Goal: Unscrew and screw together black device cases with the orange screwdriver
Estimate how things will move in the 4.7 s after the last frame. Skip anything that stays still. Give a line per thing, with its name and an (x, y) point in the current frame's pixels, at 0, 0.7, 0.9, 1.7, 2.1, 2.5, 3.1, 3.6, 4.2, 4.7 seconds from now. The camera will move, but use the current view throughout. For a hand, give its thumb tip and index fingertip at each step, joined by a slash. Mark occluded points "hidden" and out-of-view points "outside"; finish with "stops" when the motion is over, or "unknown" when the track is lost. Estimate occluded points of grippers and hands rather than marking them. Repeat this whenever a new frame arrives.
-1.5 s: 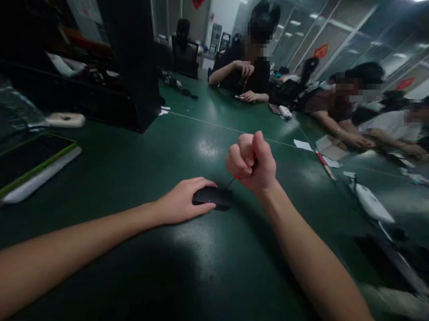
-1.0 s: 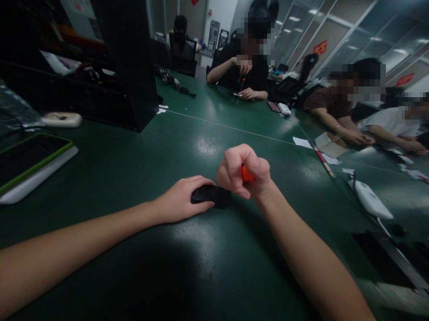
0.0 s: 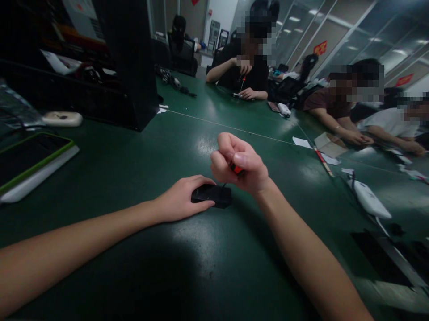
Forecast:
orange and black screwdriver: (235, 169) (236, 165) (237, 163) (243, 153) (247, 154) (234, 157) (235, 174) (228, 162) (229, 163) (232, 172)
black case body with green circuit board: (215, 202) (215, 202) (215, 202) (215, 201) (214, 193) (214, 194) (214, 194) (218, 193) hidden hidden
flat black case lid: (212, 193) (212, 193) (212, 193) (212, 192) (211, 185) (210, 185) (215, 186) (219, 186) hidden hidden
left hand: (214, 202)/(217, 187) (214, 202)/(216, 187) (214, 202)/(216, 186) (214, 202)/(216, 186) (212, 194)/(212, 179) (212, 194)/(212, 179) (208, 192)/(217, 190) stops
right hand: (236, 153)/(234, 157) (237, 140)/(236, 153) (236, 135)/(233, 157) (253, 109)/(242, 142) (274, 102)/(246, 153) (251, 116)/(233, 154) (247, 148)/(225, 177) (209, 152)/(218, 160) (223, 179)/(218, 182) (230, 189)/(212, 191)

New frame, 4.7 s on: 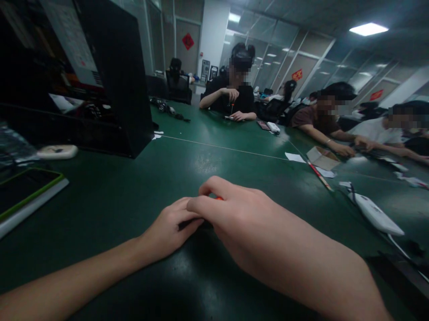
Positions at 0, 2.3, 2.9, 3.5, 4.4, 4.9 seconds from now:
orange and black screwdriver: (219, 200) (251, 220) (248, 217) (244, 223) (239, 226) (237, 215)
left hand: (201, 218)/(209, 218) (203, 225)/(207, 206) (204, 226)/(208, 207) (204, 226)/(207, 210) stops
right hand: (217, 220)/(197, 224) (248, 222)/(250, 230) (243, 224)/(241, 227) (235, 224)/(240, 231) (227, 230)/(239, 228) (229, 220)/(231, 210)

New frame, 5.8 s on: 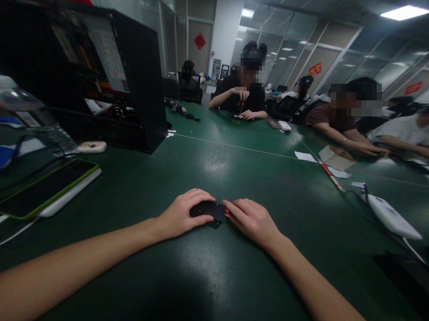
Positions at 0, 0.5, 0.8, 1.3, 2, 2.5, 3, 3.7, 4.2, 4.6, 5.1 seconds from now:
orange and black screwdriver: (227, 211) (228, 207) (228, 206) (224, 207) (222, 202) (230, 196) (242, 189) (239, 193) (232, 193) (233, 197) (234, 200)
flat black case lid: (208, 210) (209, 212) (209, 211) (209, 214) (192, 179) (190, 181) stops
left hand: (212, 218)/(215, 202) (212, 222)/(214, 205) (213, 222)/(214, 204) (213, 223)/(216, 207) (188, 170)/(200, 178) (187, 173)/(197, 176) (187, 173)/(197, 178) (188, 174)/(197, 179) (188, 174)/(198, 182) stops
right hand: (229, 214)/(226, 203) (232, 210)/(225, 200) (231, 210)/(225, 199) (228, 213)/(221, 203) (228, 211)/(222, 202) (234, 203)/(234, 192) (244, 193)/(249, 189) (244, 190)/(239, 191) (248, 191)/(242, 192) (250, 190)/(242, 191) (249, 191)/(241, 196)

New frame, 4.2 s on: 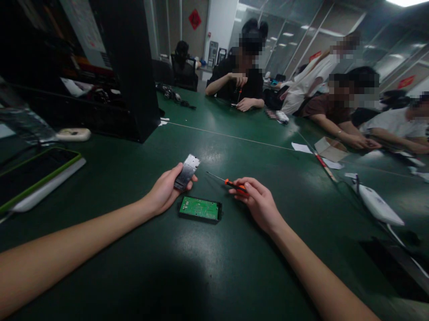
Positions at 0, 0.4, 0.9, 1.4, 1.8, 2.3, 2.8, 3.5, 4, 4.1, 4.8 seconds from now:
orange and black screwdriver: (230, 184) (232, 187) (232, 191) (231, 185) (232, 185) (196, 204) stops
black case body with green circuit board: (200, 210) (200, 210) (200, 210) (200, 210) (200, 210) (200, 210) (193, 215) (334, 193) (338, 203) stops
flat black case lid: (187, 173) (187, 172) (187, 173) (188, 174) (187, 174) (191, 174) (194, 177) (199, 180) (205, 197) (204, 199) (330, 189)
left hand: (183, 164)/(194, 173) (185, 163)/(194, 172) (185, 163)/(194, 175) (186, 163)/(195, 177) (187, 165)/(196, 178) (195, 177)/(195, 175) (197, 179)/(195, 178) (197, 180)/(196, 177) (205, 198)/(209, 196) (205, 201)/(210, 195) (202, 195)/(208, 194)
right hand: (246, 182)/(240, 182) (248, 181)/(240, 182) (247, 181)/(239, 187) (244, 184)/(240, 195) (244, 186)/(240, 198) (213, 219)/(213, 197) (195, 227)/(197, 203) (328, 196)/(336, 196) (214, 198)/(203, 194) (213, 203)/(204, 198) (338, 194)/(341, 193)

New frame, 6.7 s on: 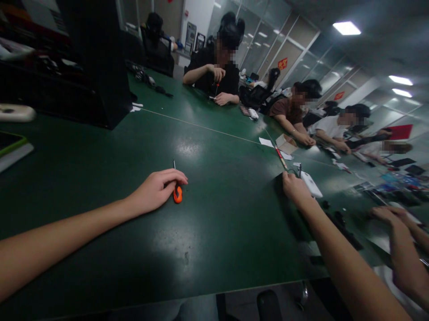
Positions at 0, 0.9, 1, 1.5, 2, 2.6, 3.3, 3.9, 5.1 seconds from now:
orange and black screwdriver: (177, 188) (184, 187) (183, 186) (163, 170) (202, 167) (195, 173) (184, 172) (193, 174) (212, 164)
closed black device case: hidden (275, 211) (247, 207) (173, 185) (180, 182) (177, 187) (177, 187) (177, 188) (186, 190)
left hand: (179, 182)/(187, 187) (178, 190)/(183, 184) (175, 188)/(181, 182) (164, 176)/(166, 167) (179, 196)/(184, 181) stops
right hand: (286, 180)/(284, 175) (282, 222)/(286, 219) (255, 216)/(257, 212) (168, 175)/(171, 172) (207, 173)/(209, 173) (195, 177)/(202, 178) (190, 176)/(180, 173) (191, 176)/(180, 173) (215, 162)/(206, 158)

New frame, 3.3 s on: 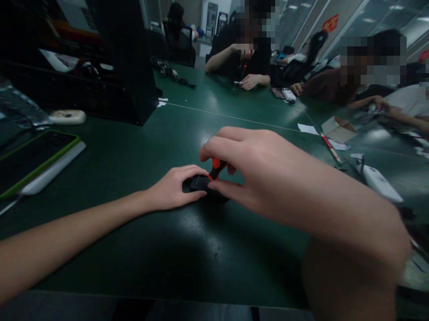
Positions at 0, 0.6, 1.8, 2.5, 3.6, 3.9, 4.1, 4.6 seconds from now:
orange and black screwdriver: (215, 170) (222, 172) (246, 159) (243, 163) (240, 162) (244, 160) (246, 166) (231, 160)
right hand: (220, 174)/(209, 171) (222, 175)/(209, 170) (251, 157)/(239, 151) (238, 155)/(233, 156) (230, 155)/(229, 155) (241, 158)/(225, 147) (231, 159)/(225, 148) (234, 159)/(218, 150)

